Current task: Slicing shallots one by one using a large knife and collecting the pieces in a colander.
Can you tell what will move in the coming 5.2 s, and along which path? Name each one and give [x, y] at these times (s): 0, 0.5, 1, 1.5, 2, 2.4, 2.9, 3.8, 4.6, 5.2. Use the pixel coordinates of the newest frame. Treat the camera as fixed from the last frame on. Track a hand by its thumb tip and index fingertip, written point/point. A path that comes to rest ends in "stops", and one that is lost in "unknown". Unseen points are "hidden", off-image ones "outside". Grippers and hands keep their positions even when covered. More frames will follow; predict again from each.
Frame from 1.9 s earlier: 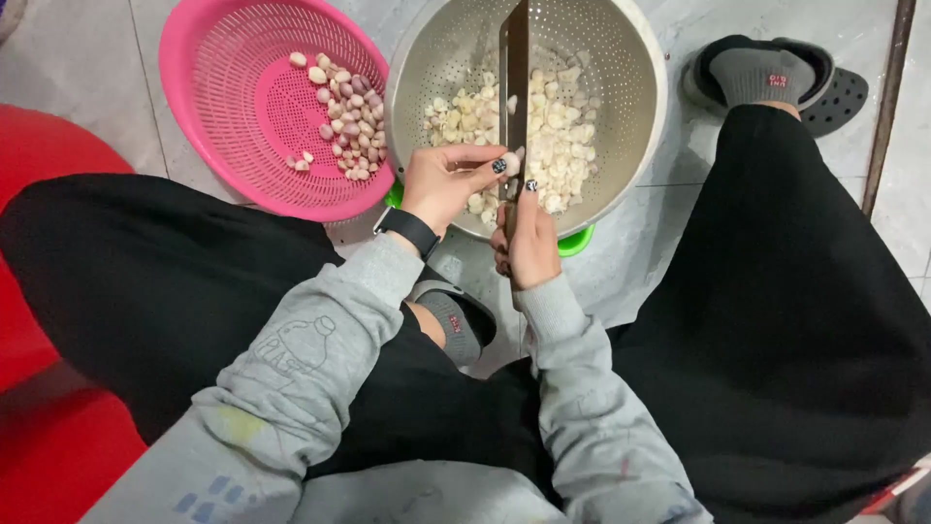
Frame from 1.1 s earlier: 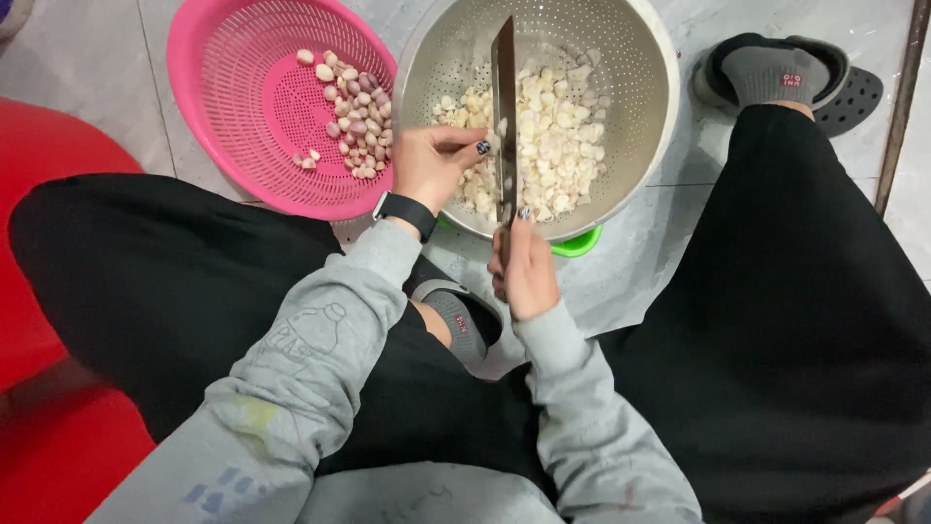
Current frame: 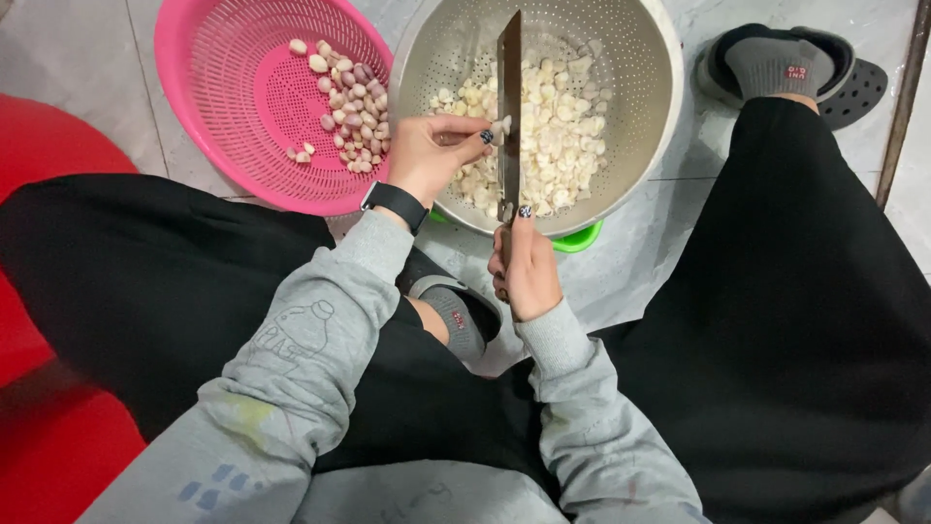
large slicing knife: [511, 151] [511, 149] [513, 154] [527, 124] [519, 133] [525, 124] [523, 127] [510, 149] [530, 123] [510, 144]
pale peeled shallot: [496, 131] [495, 136] [498, 137] [512, 154] [510, 147] [521, 150] [523, 141] [498, 126] [522, 150] [499, 128]
left hand: [483, 137]/[482, 123] [481, 140]/[483, 126] [483, 138]/[489, 124] [496, 156]/[502, 141] [493, 151]/[500, 135] [502, 155]/[510, 141] [505, 146]/[512, 131] [485, 129]/[487, 117] [505, 156]/[513, 143] [486, 135]/[491, 121]
right hand: [531, 207]/[498, 252] [534, 203]/[500, 245] [529, 206]/[498, 249] [546, 178]/[508, 219] [536, 189]/[502, 227] [544, 178]/[510, 219] [543, 180]/[508, 223] [532, 204]/[499, 249] [549, 171]/[513, 216] [533, 198]/[498, 242]

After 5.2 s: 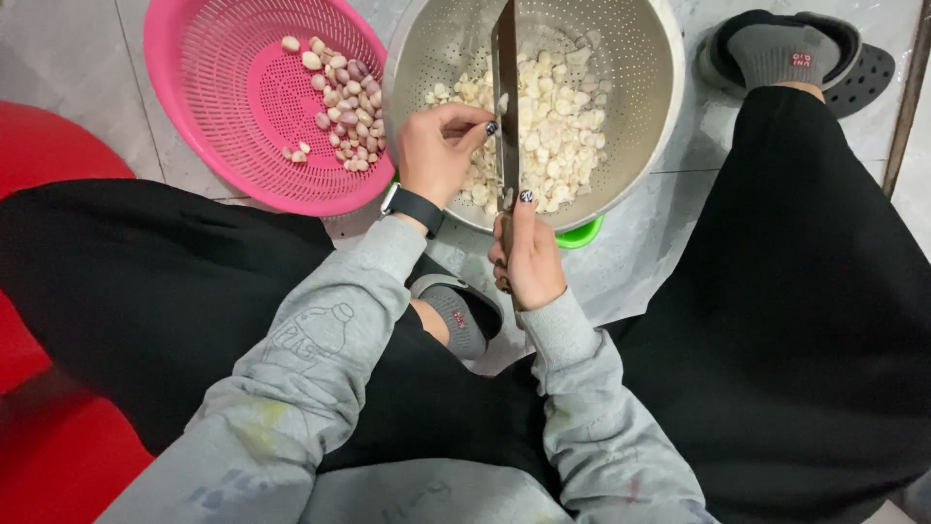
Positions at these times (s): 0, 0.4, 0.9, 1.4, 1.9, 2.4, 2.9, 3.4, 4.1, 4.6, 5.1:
large slicing knife: [508, 140] [509, 144] [514, 129] [527, 131] [559, 141] [546, 142] [540, 148] [531, 147] [519, 161] [519, 168] [523, 143]
purple peeled shallot: hidden hidden hidden hidden hidden hidden hidden [481, 134] [496, 126] [499, 135] [506, 142]
white peeled shallot: hidden hidden hidden hidden hidden hidden [355, 104] [394, 118] [458, 143] [460, 151] [463, 157]
left hand: [483, 131]/[488, 117] [485, 134]/[488, 122] [496, 137]/[496, 128] [488, 128]/[499, 108] [364, 88]/[344, 49] [386, 97]/[381, 89] [333, 51]/[359, 60] [479, 118]/[475, 120] [491, 131]/[482, 109] [494, 144]/[486, 119] [499, 147]/[493, 130]
right hand: [532, 195]/[497, 239] [532, 200]/[497, 243] [533, 186]/[499, 228] [546, 177]/[510, 220] [584, 169]/[542, 214] [574, 170]/[535, 217] [567, 179]/[529, 225] [557, 196]/[518, 241] [544, 212]/[507, 254] [537, 228]/[501, 270] [543, 201]/[507, 239]

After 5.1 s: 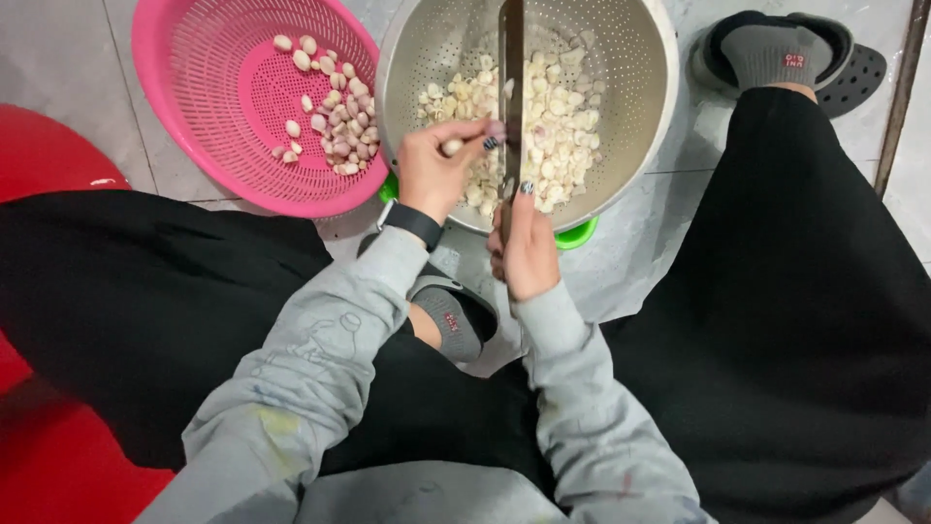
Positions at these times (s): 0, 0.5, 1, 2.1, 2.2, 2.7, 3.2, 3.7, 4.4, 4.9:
large slicing knife: [512, 131] [517, 113] [510, 116] [517, 134] [507, 120] [505, 130] [501, 162] [503, 161] [504, 156] [502, 165]
purple peeled shallot: [495, 131] [509, 142] [510, 143] [504, 143] [507, 145] [497, 140] [486, 134] [488, 142] [490, 136] [493, 134]
left hand: [488, 136]/[482, 119] [505, 150]/[496, 131] [507, 154]/[498, 132] [502, 149]/[496, 135] [508, 151]/[499, 135] [497, 146]/[489, 132] [484, 141]/[480, 125] [474, 145]/[481, 131] [478, 149]/[476, 134] [480, 144]/[479, 128]
right hand: [533, 190]/[497, 229] [535, 167]/[502, 209] [529, 168]/[499, 214] [533, 191]/[496, 234] [526, 173]/[493, 214] [521, 189]/[491, 227] [521, 214]/[488, 256] [525, 217]/[491, 258] [525, 213]/[490, 253] [520, 220]/[488, 262]

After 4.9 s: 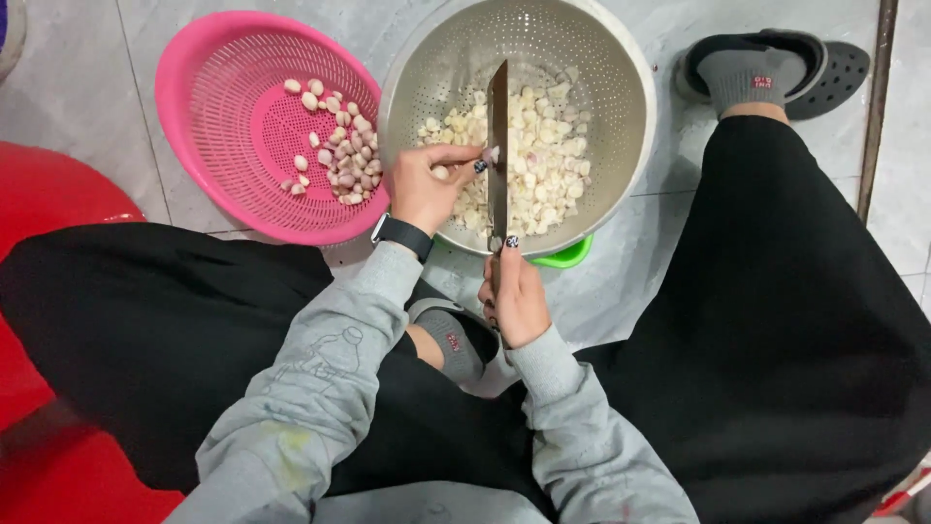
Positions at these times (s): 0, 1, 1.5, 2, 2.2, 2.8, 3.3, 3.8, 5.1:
large slicing knife: [498, 186] [502, 154] [510, 161] [516, 157] [510, 160] [496, 168] [492, 168] [498, 167] [514, 153]
purple peeled shallot: [489, 156] [505, 176] [506, 173] [510, 180] [498, 173] [483, 155] [482, 155] [487, 162] hidden
white peeled shallot: [439, 172] [457, 184] [463, 183] [465, 186] [456, 185] [440, 174] [434, 174] [441, 179] [438, 147]
left hand: [477, 166]/[475, 150] [498, 180]/[497, 165] [494, 179]/[497, 166] [498, 185]/[503, 171] [489, 178]/[491, 162] [471, 164]/[476, 151] [474, 162]/[473, 151] [475, 167]/[480, 156] [444, 154]/[453, 124]
right hand: [516, 240]/[486, 281] [518, 197]/[488, 236] [530, 206]/[497, 248] [535, 201]/[500, 244] [531, 206]/[497, 247] [521, 213]/[488, 257] [515, 219]/[485, 263] [517, 216]/[487, 259] [537, 201]/[500, 240]

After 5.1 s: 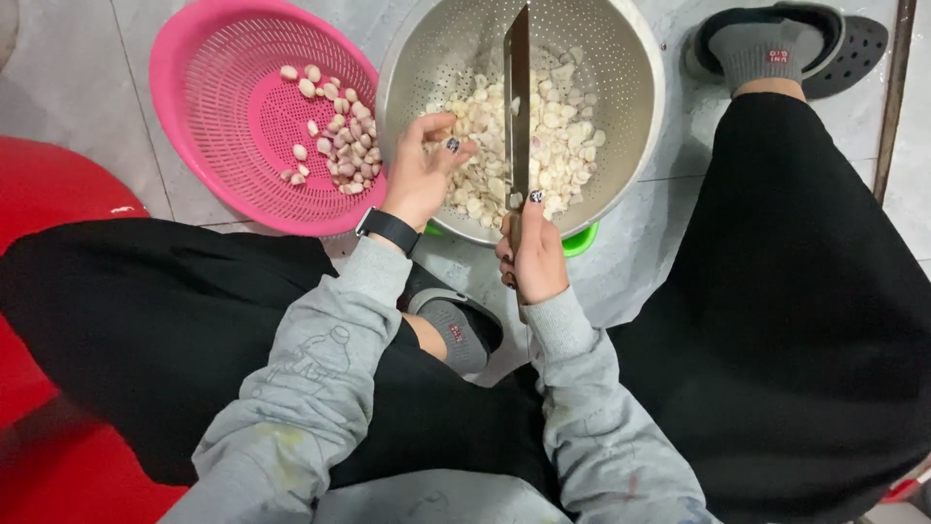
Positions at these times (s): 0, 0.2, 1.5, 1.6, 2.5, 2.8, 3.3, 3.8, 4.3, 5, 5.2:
large slicing knife: [518, 146] [516, 150] [493, 167] [495, 166] [497, 157] [502, 154] [503, 156] [495, 171] [502, 169] [498, 166] [497, 135]
white peeled shallot: [441, 141] [466, 144] [472, 147] [477, 148] [481, 146] [491, 156] [487, 158] [481, 149] [487, 157] [484, 147] [491, 155]
left hand: [447, 148]/[456, 117] [454, 137]/[470, 124] [468, 141]/[459, 130] [470, 147]/[466, 136] [471, 147]/[469, 138] [483, 157]/[479, 145] [482, 157]/[480, 145] [469, 148]/[467, 143] [480, 155]/[476, 148] [477, 147]/[472, 144] [481, 156]/[477, 151]
right hand: [542, 194]/[505, 234] [541, 199]/[505, 239] [515, 221]/[491, 262] [518, 220]/[493, 262] [524, 210]/[493, 254] [527, 206]/[496, 246] [521, 212]/[493, 252] [518, 228]/[489, 269] [518, 226]/[490, 268] [515, 224]/[487, 263] [516, 188]/[488, 226]

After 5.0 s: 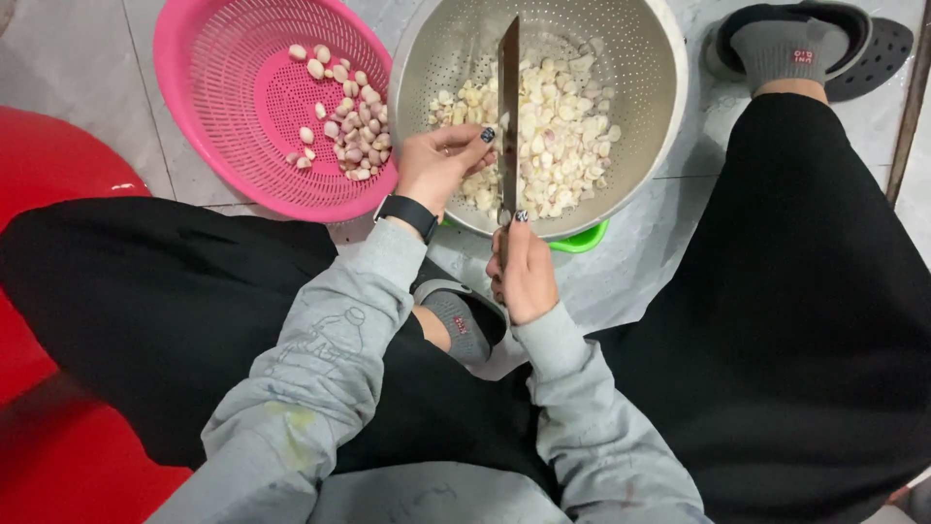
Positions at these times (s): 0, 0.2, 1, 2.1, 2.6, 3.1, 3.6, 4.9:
large slicing knife: [509, 157] [509, 125] [511, 150] [510, 167] [516, 144] [509, 161] [515, 140] [506, 161]
right hand: [525, 216]/[495, 255] [527, 180]/[497, 218] [529, 202]/[496, 244] [525, 222]/[499, 262] [540, 193]/[502, 234] [529, 210]/[495, 251] [534, 189]/[498, 227] [525, 211]/[492, 249]

